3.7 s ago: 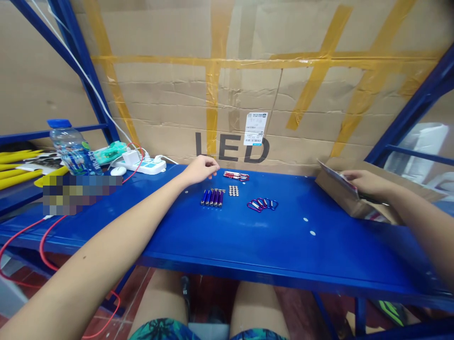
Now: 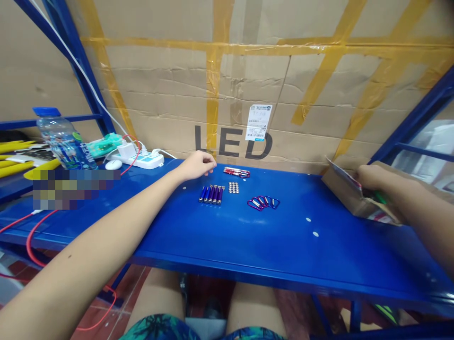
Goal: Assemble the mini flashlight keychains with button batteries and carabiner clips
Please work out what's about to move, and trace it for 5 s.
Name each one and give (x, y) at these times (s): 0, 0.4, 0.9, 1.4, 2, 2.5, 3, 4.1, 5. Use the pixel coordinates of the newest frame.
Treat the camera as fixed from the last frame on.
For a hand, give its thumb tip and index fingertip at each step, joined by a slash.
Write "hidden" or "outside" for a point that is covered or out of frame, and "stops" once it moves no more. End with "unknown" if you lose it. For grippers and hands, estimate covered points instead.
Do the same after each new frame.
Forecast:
red mini flashlight body: (231, 173) (231, 173) (231, 173) (231, 173) (231, 173) (231, 173) (231, 173) (231, 173) (235, 156)
red carabiner clip: (243, 175) (243, 175) (243, 175) (243, 175) (243, 175) (243, 175) (243, 175) hidden (242, 162)
small flashlight end cap: hidden hidden (236, 175) (235, 172) (218, 179) (207, 183) (207, 183) hidden hidden
left hand: (215, 165)/(215, 169) (217, 166)/(216, 171) (235, 178)/(240, 176) (236, 175)/(237, 174) (205, 178)/(206, 179) (203, 181)/(207, 183) (202, 182)/(205, 185) (207, 175)/(208, 178) (222, 162)/(225, 151)

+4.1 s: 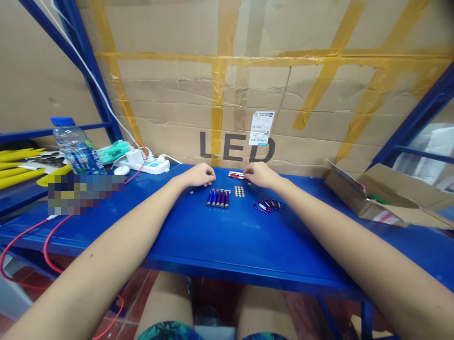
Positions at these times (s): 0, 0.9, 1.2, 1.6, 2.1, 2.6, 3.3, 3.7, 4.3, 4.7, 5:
red mini flashlight body: (236, 177) (241, 162) (241, 172) (242, 175) (243, 178) (238, 179) hidden hidden hidden hidden hidden
red carabiner clip: hidden (247, 167) hidden hidden hidden (251, 176) (262, 179) (268, 175) (269, 175) hidden hidden
left hand: (213, 180)/(214, 183) (229, 167)/(231, 157) (242, 171)/(242, 173) (244, 176)/(243, 176) (243, 181)/(242, 181) (242, 172)/(241, 183) (205, 183)/(205, 184) (234, 179)/(235, 183) (235, 181)/(239, 184) (234, 179)/(242, 182) (232, 178)/(242, 183)
right hand: (245, 175)/(243, 178) (244, 167)/(246, 168) (243, 173)/(247, 176) (245, 178)/(252, 182) (244, 180)/(250, 187) (248, 177)/(245, 182) (254, 180)/(254, 185) (261, 176)/(259, 180) (263, 177)/(260, 182) (256, 178)/(255, 183) (249, 180)/(247, 184)

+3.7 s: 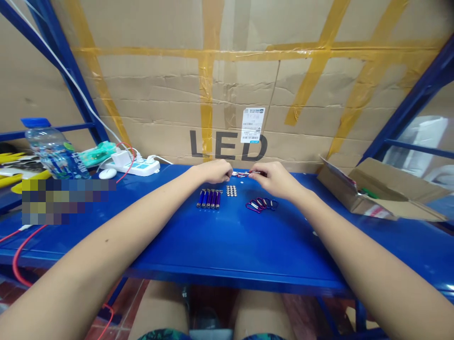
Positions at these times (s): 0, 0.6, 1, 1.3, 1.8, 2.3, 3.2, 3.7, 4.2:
red carabiner clip: (259, 173) (260, 173) hidden hidden hidden hidden (249, 174) (248, 178) (247, 180)
left hand: (226, 179)/(226, 182) (226, 181)/(231, 184) (226, 179)/(234, 182) (223, 178)/(234, 182) (221, 179)/(232, 185) (221, 180)/(232, 185) (196, 181)/(194, 182) (196, 191)/(192, 190) (199, 193)/(197, 193)
right hand: (251, 174)/(250, 179) (254, 175)/(252, 181) (248, 177)/(247, 182) (240, 179)/(239, 183) (239, 178)/(240, 184) (240, 178)/(239, 183) (247, 174)/(248, 182) (246, 179)/(247, 186) (245, 181)/(246, 189)

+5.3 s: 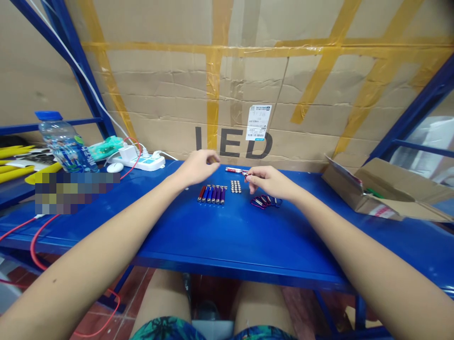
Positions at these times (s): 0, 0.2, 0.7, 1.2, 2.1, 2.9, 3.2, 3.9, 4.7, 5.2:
red carabiner clip: (249, 175) (246, 176) (244, 173) (244, 174) (249, 179) (250, 183) (251, 183) (256, 178) (278, 184) (281, 187)
left hand: (219, 169)/(219, 168) (242, 177)/(245, 175) (241, 174)/(235, 172) (241, 173)/(235, 173) (204, 172)/(205, 172) (200, 182)/(203, 184) (202, 183)/(205, 185) (203, 179)/(204, 181) stops
right hand: (245, 178)/(250, 186) (241, 181)/(250, 188) (244, 172)/(247, 170) (241, 173)/(247, 176) (252, 177)/(253, 179) (252, 181)/(254, 183) (252, 181)/(255, 183) (261, 179)/(252, 177) (282, 185)/(275, 184) (284, 184)/(279, 186)

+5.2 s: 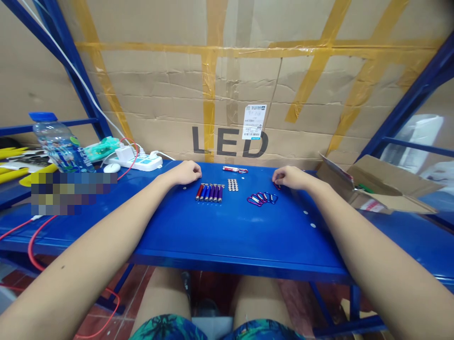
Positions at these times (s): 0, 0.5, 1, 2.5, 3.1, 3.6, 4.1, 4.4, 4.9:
red mini flashlight body: (230, 169) (230, 169) (230, 169) (230, 167) (206, 168) (243, 171) (242, 177) (241, 179) (241, 180)
red carabiner clip: (277, 185) (287, 203) (281, 202) stops
red carabiner clip: (243, 171) (243, 171) (243, 171) (242, 169) (214, 170) (250, 171) (251, 175) (250, 178) (252, 179)
left hand: (199, 177)/(200, 179) (199, 177)/(200, 180) (201, 177)/(200, 180) (231, 170)/(231, 170) (207, 170)/(207, 171) (243, 173)/(244, 176) (243, 181)/(239, 181) (243, 182)/(239, 183) (242, 179)/(239, 188)
right hand: (280, 182)/(275, 184) (292, 200)/(290, 201) (287, 200)/(285, 201) (270, 176)/(268, 180) (271, 173)/(269, 175) (244, 174)/(241, 175) (244, 178)/(250, 185) (243, 181)/(250, 187) (244, 183)/(246, 188)

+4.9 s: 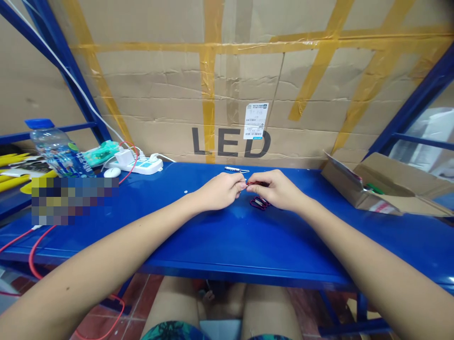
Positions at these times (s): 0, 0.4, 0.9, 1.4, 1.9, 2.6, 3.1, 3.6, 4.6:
red mini flashlight body: (243, 184) (240, 188) (233, 181) hidden hidden hidden hidden hidden hidden
red carabiner clip: (255, 183) (254, 186) (260, 176) (268, 173) (267, 174) (247, 171) (244, 173) (244, 175) (248, 172)
left hand: (245, 183)/(242, 192) (243, 183)/(241, 194) (243, 174)/(242, 181) (233, 174)/(236, 176) (230, 175)/(234, 178) stops
right hand: (247, 187)/(248, 192) (248, 186)/(245, 193) (253, 179)/(253, 183) (258, 175)/(262, 181) (257, 178)/(261, 183) (245, 172)/(251, 177) (242, 176)/(245, 180) (243, 176)/(246, 181) (246, 173)/(248, 179)

